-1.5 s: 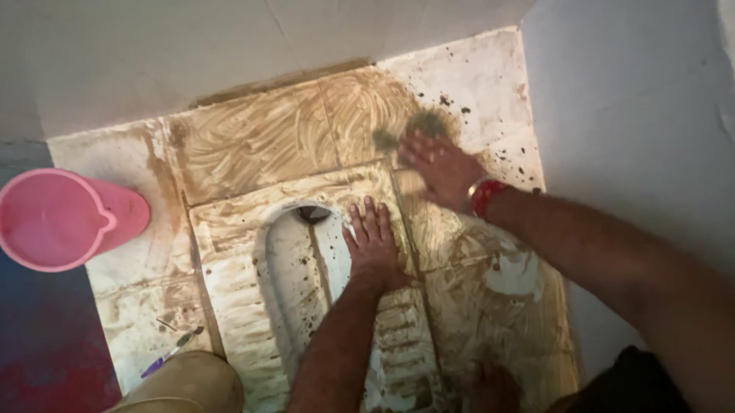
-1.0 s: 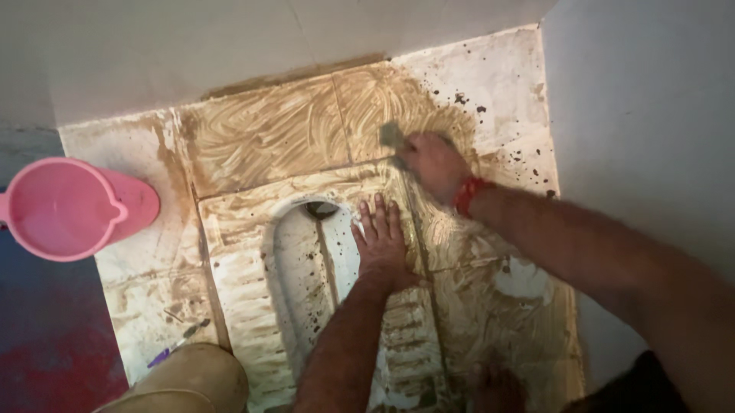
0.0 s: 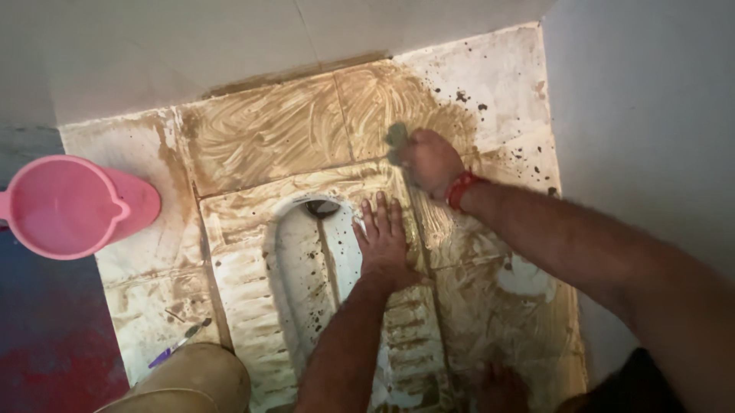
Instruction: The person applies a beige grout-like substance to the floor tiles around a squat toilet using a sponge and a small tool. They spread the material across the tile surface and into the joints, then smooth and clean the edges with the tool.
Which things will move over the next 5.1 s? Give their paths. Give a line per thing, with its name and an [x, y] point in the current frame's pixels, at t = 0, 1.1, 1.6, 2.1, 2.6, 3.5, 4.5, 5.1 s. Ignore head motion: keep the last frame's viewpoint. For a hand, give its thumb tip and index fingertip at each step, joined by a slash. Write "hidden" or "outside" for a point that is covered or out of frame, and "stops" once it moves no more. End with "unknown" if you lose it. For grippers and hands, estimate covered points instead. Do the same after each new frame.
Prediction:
green scouring pad: [401, 142] [446, 86] [487, 60] [493, 39] [484, 33] [381, 69] [424, 57] [353, 87]
left hand: [432, 283]/[391, 200] [435, 280]/[392, 198] [411, 263]/[375, 181] [405, 251]/[368, 159] [403, 241]/[376, 165] [402, 242]/[378, 174] [400, 237]/[379, 161] [401, 244]/[378, 169]
right hand: [393, 158]/[409, 163] [446, 102]/[436, 97] [476, 93]/[469, 63] [457, 36]/[456, 19] [491, 35]/[487, 31] [357, 130]/[375, 71] [376, 108]/[410, 60] [347, 141]/[337, 96]

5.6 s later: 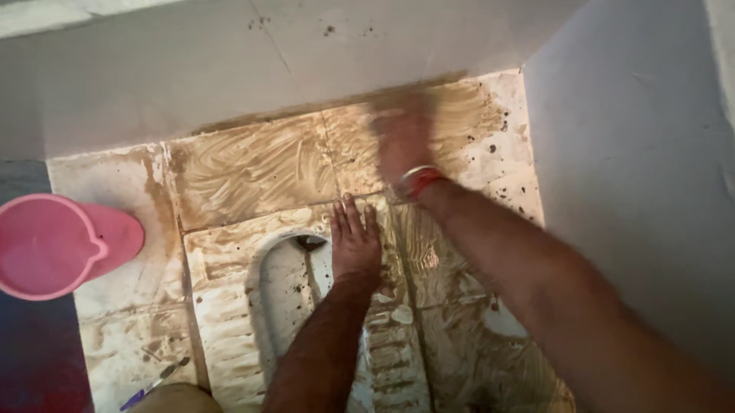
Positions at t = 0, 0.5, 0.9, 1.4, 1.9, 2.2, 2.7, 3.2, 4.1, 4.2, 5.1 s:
green scouring pad: [402, 103] [458, 99] [461, 90] [436, 87] [480, 103] [468, 197] [475, 213] [522, 187] [530, 185] [517, 141] [518, 167]
left hand: [388, 281]/[366, 204] [383, 269]/[367, 199] [381, 274]/[369, 199] [388, 283]/[368, 202] [393, 282]/[369, 202] [410, 305]/[378, 228] [412, 310]/[380, 242] [402, 317]/[374, 249] [379, 299]/[378, 254] [393, 299]/[378, 256] [382, 317]/[381, 249]
right hand: [400, 142]/[381, 125] [403, 141]/[434, 105] [411, 131]/[452, 85] [409, 147]/[421, 98] [434, 184]/[440, 122] [439, 256]/[460, 199] [444, 264]/[465, 215] [474, 235]/[514, 197] [470, 221]/[520, 186] [471, 177]/[509, 142] [466, 204]/[515, 168]

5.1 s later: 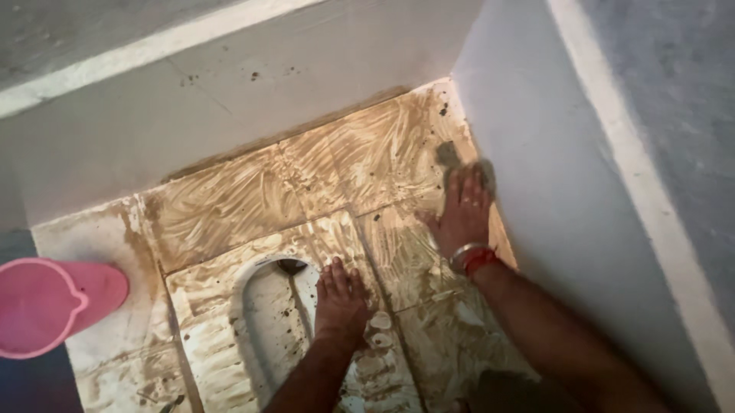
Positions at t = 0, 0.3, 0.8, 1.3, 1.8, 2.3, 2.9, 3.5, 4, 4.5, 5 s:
green scouring pad: [462, 165] [442, 91] [440, 90] [412, 97] [423, 87] [405, 107] [382, 122] [432, 99] [429, 100] [413, 106] [448, 128]
left hand: [362, 328]/[351, 263] [363, 346]/[350, 269] [367, 347]/[350, 271] [370, 348]/[350, 269] [376, 349]/[353, 269] [373, 347]/[355, 272] [365, 348]/[352, 271] [360, 336]/[352, 271] [356, 336]/[351, 271] [359, 324]/[352, 270] [355, 325]/[353, 269]
right hand: [421, 208]/[460, 167] [399, 126]/[440, 88] [397, 129]/[424, 83] [406, 124]/[411, 101] [405, 104]/[427, 81] [407, 120]/[414, 98] [396, 127]/[388, 112] [420, 126]/[422, 92] [421, 106]/[421, 90] [409, 106]/[401, 102] [448, 145]/[449, 126]

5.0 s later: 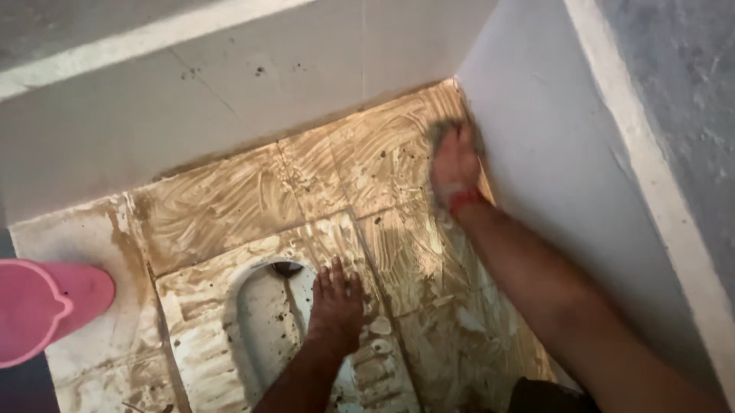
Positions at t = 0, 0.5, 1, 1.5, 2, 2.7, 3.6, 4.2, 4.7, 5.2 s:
green scouring pad: [450, 132] [467, 145] [441, 136] [421, 154] [385, 168] [336, 193] [326, 206] [317, 246] [345, 249] [361, 243]
left hand: [353, 331]/[352, 273] [354, 333]/[350, 273] [358, 325]/[352, 274] [370, 319]/[352, 273] [359, 315]/[353, 271] [360, 316]/[351, 272] [384, 323]/[349, 275] [389, 311]/[338, 281] [390, 327]/[338, 276] [393, 326]/[340, 273]
right hand: [450, 148]/[451, 130] [466, 157]/[465, 144] [447, 146]/[444, 144] [425, 162]/[418, 159] [392, 172]/[378, 172] [337, 192]/[342, 201] [334, 193]/[334, 191] [336, 249]/[332, 246] [356, 249]/[356, 240] [371, 251]/[372, 236]

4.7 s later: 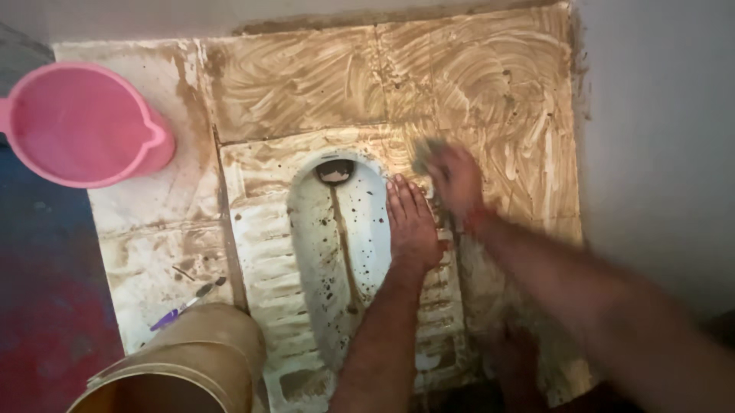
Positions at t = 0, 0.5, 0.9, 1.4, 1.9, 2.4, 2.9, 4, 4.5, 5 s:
green scouring pad: [427, 154] [447, 150] [445, 127] [442, 137] [447, 141] [376, 132] [174, 223] stops
purple and white toothbrush: [187, 304] [187, 304] [187, 304] [187, 304] [187, 304] [187, 304] hidden [383, 167] [465, 149] [448, 159]
left hand: [450, 240]/[408, 183] [454, 239]/[413, 179] [456, 246]/[412, 179] [455, 250]/[412, 181] [450, 251]/[416, 181] [330, 169]/[329, 167] [205, 287]/[200, 263] [375, 161]/[373, 147] [445, 235]/[393, 201] [455, 241]/[394, 207]
right hand: [431, 160]/[432, 151] [447, 163]/[451, 149] [445, 137]/[445, 134] [443, 144]/[443, 141] [446, 154]/[442, 148] [384, 133]/[382, 122] [234, 221]/[232, 196] [383, 167]/[375, 166] [465, 151]/[461, 131] [454, 160]/[444, 141]

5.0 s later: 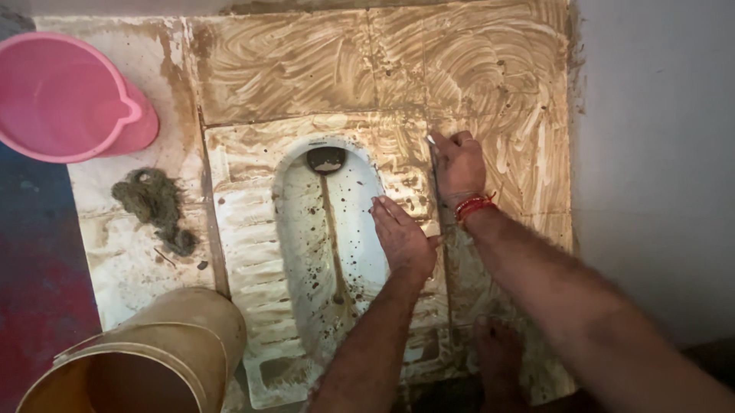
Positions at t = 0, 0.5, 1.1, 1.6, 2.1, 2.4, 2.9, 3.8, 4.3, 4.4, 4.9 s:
purple and white toothbrush: [436, 151] [432, 135] [443, 190] [440, 175] [451, 173] [440, 179] [442, 158] [432, 128] [433, 114] [432, 97] [435, 81]
left hand: [442, 235]/[381, 198] [442, 238]/[382, 200] [439, 238]/[384, 191] [446, 241]/[383, 186] [436, 171]/[414, 151] [445, 158]/[436, 151] [409, 168]/[394, 149] [449, 234]/[385, 188] stops
right hand: [443, 153]/[433, 133] [430, 145]/[429, 139] [442, 183]/[440, 178] [440, 183]/[440, 169] [447, 178]/[452, 172] [442, 191]/[450, 177] [443, 179]/[442, 178] [431, 146]/[432, 132] [434, 123]/[435, 123] [431, 119]/[431, 115] [436, 102]/[431, 91]

